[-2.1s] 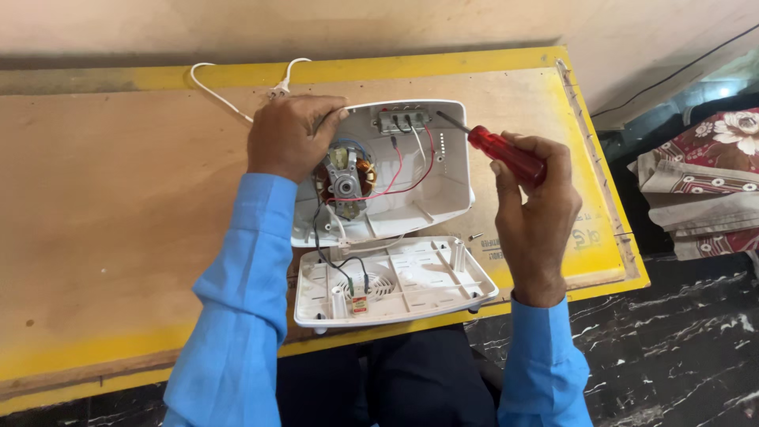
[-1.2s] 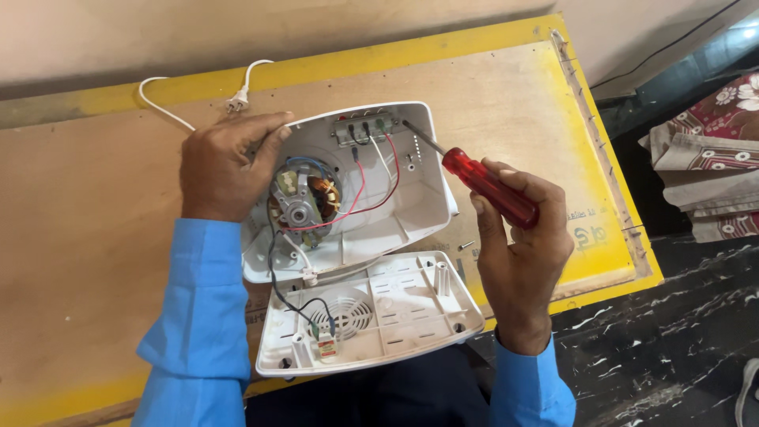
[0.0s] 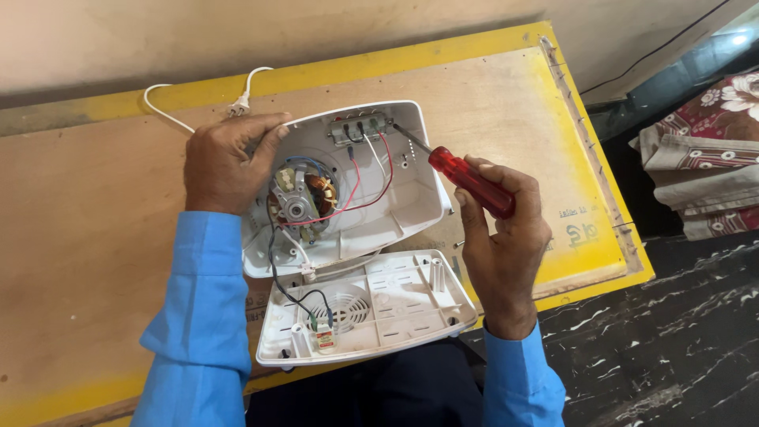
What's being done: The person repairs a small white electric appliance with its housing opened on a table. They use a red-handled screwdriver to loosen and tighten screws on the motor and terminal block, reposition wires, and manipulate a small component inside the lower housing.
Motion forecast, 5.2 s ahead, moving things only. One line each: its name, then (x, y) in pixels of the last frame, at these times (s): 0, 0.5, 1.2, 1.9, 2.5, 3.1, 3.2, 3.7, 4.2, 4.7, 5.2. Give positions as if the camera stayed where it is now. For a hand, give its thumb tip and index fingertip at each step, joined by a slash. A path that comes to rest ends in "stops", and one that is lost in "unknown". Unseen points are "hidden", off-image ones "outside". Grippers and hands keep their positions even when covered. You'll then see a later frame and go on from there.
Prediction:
red-handled screwdriver: (454, 170) (452, 167) (449, 166) (453, 157) (449, 161) (447, 163) (447, 162) (487, 169) (442, 179) (431, 158) (417, 140)
left hand: (284, 129)/(283, 117) (287, 129)/(285, 118) (288, 130)/(289, 117) (300, 132)/(298, 123) (300, 133)/(300, 123) (301, 130)/(300, 122) (302, 130)/(301, 123) (307, 131)/(306, 121) (306, 129)/(305, 120) (310, 127)/(307, 118) (312, 126)/(309, 119)
right hand: (461, 192)/(485, 167) (459, 190)/(483, 165) (455, 187)/(478, 166) (456, 167)/(485, 158) (454, 179)/(468, 166) (441, 190)/(461, 171) (452, 179)/(461, 169) (505, 181)/(525, 168) (461, 194)/(476, 182) (440, 171)/(460, 150) (427, 157)/(442, 131)

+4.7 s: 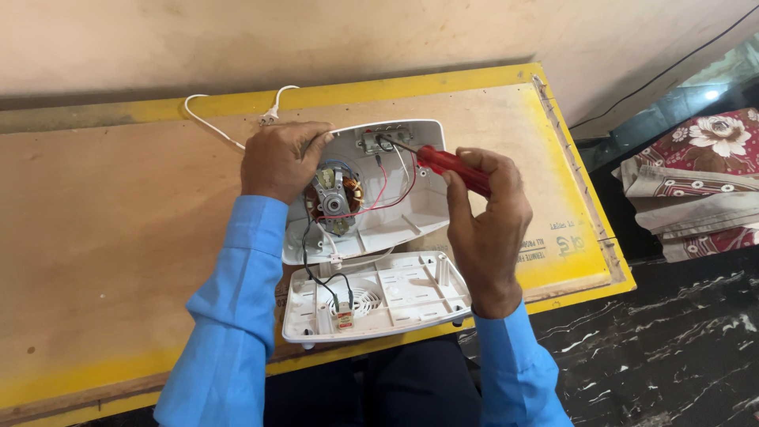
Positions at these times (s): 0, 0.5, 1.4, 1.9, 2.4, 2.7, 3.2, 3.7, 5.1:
red-handled screwdriver: (441, 163) (429, 147) (468, 166) (477, 197) (466, 204) (443, 214) (410, 217) (392, 223) (381, 222)
right hand: (449, 175)/(467, 156) (437, 163)/(452, 140) (477, 178)/(497, 163) (485, 206)/(505, 193) (465, 215)/(482, 197) (446, 225)/(458, 205) (419, 227)/(430, 208) (400, 234)/(405, 213) (394, 228)/(394, 204)

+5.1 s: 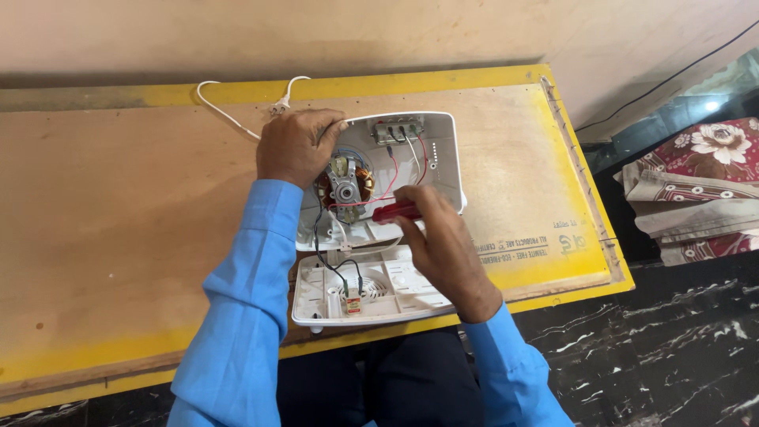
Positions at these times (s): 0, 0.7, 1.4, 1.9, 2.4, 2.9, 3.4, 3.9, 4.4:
red-handled screwdriver: (389, 213) (381, 222) (385, 222) (438, 225) (352, 214) (332, 207) (384, 214) (402, 235) (354, 230)
left hand: (345, 125)/(343, 119) (346, 125)/(343, 119) (345, 124)/(344, 118) (344, 123)/(344, 116) (348, 122)/(347, 115) (353, 121)/(351, 112) (307, 122)/(303, 104) (298, 196)/(290, 165) (293, 215)/(284, 184)
right hand: (402, 220)/(402, 196) (394, 230)/(396, 213) (396, 228)/(402, 213) (458, 234)/(476, 209) (366, 231)/(374, 199) (345, 222)/(341, 194) (404, 220)/(424, 185) (423, 243)/(445, 205) (365, 244)/(363, 216)

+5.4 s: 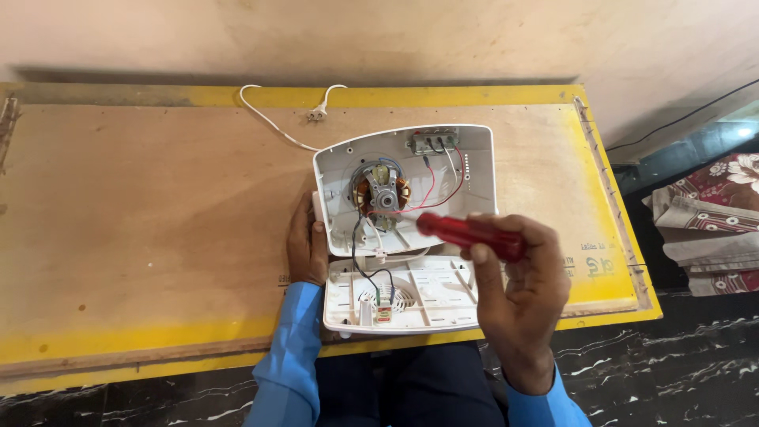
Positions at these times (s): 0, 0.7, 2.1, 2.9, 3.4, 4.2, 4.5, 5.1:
red-handled screwdriver: (453, 230) (360, 183) (468, 278) (484, 337) (483, 344) (537, 263) (524, 226) (493, 198)
white appliance housing with motor: (406, 189) (406, 189) (406, 197) (406, 197) (406, 197) (406, 197) (406, 197) (392, 171)
left hand: (321, 214)/(306, 187) (322, 212)/(312, 184) (361, 288)/(356, 257) (384, 329)/(398, 321) (382, 336)/(390, 326) (376, 319)/(402, 299) (403, 223)/(424, 203) (417, 117)/(412, 108)
right hand: (477, 245)/(499, 219) (369, 204)/(374, 176) (532, 299)/(525, 275) (548, 342)/(527, 308) (546, 347)/(526, 322) (559, 278)/(577, 261) (534, 230)/(560, 216) (492, 203)/(504, 187)

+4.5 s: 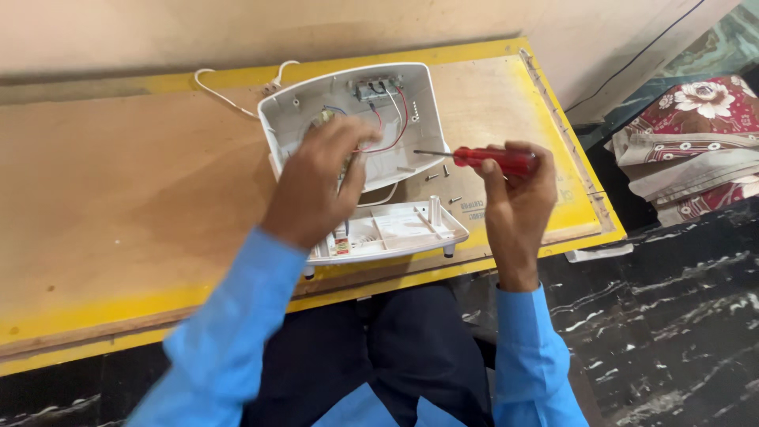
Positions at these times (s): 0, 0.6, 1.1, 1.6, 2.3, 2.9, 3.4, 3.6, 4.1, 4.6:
red-handled screwdriver: (477, 158) (447, 139) (435, 146) (422, 154) (408, 159) (398, 160) (388, 164) (376, 168) (403, 163) (450, 162)
white appliance housing with motor: (352, 129) (353, 136) (356, 140) (360, 140) stops
left hand: (356, 162)/(371, 138) (369, 79)/(363, 71) (356, 83)/(366, 76) stops
right hand: (486, 159)/(508, 142) (447, 145)/(455, 126) (432, 154)/(434, 135) (426, 162)/(426, 139) (410, 166)/(412, 145) (406, 165)/(410, 142) (396, 171)/(401, 145) (382, 175)/(382, 152) (409, 168)/(410, 147) (458, 165)/(472, 142)

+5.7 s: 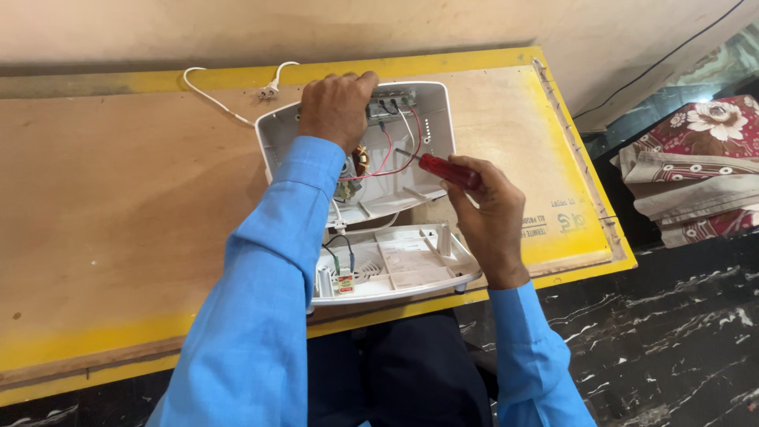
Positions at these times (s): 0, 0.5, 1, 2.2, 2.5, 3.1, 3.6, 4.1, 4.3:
red-handled screwdriver: (439, 167) (424, 168) (440, 178) (440, 170) (441, 162) (455, 157) (455, 128) (451, 122) (433, 121)
right hand: (444, 184)/(453, 158) (430, 185)/(438, 158) (446, 191)/(454, 166) (442, 194)/(436, 171) (446, 192)/(438, 167) (457, 180)/(468, 151) (459, 149)/(475, 123) (456, 146)/(472, 117) (442, 146)/(453, 115)

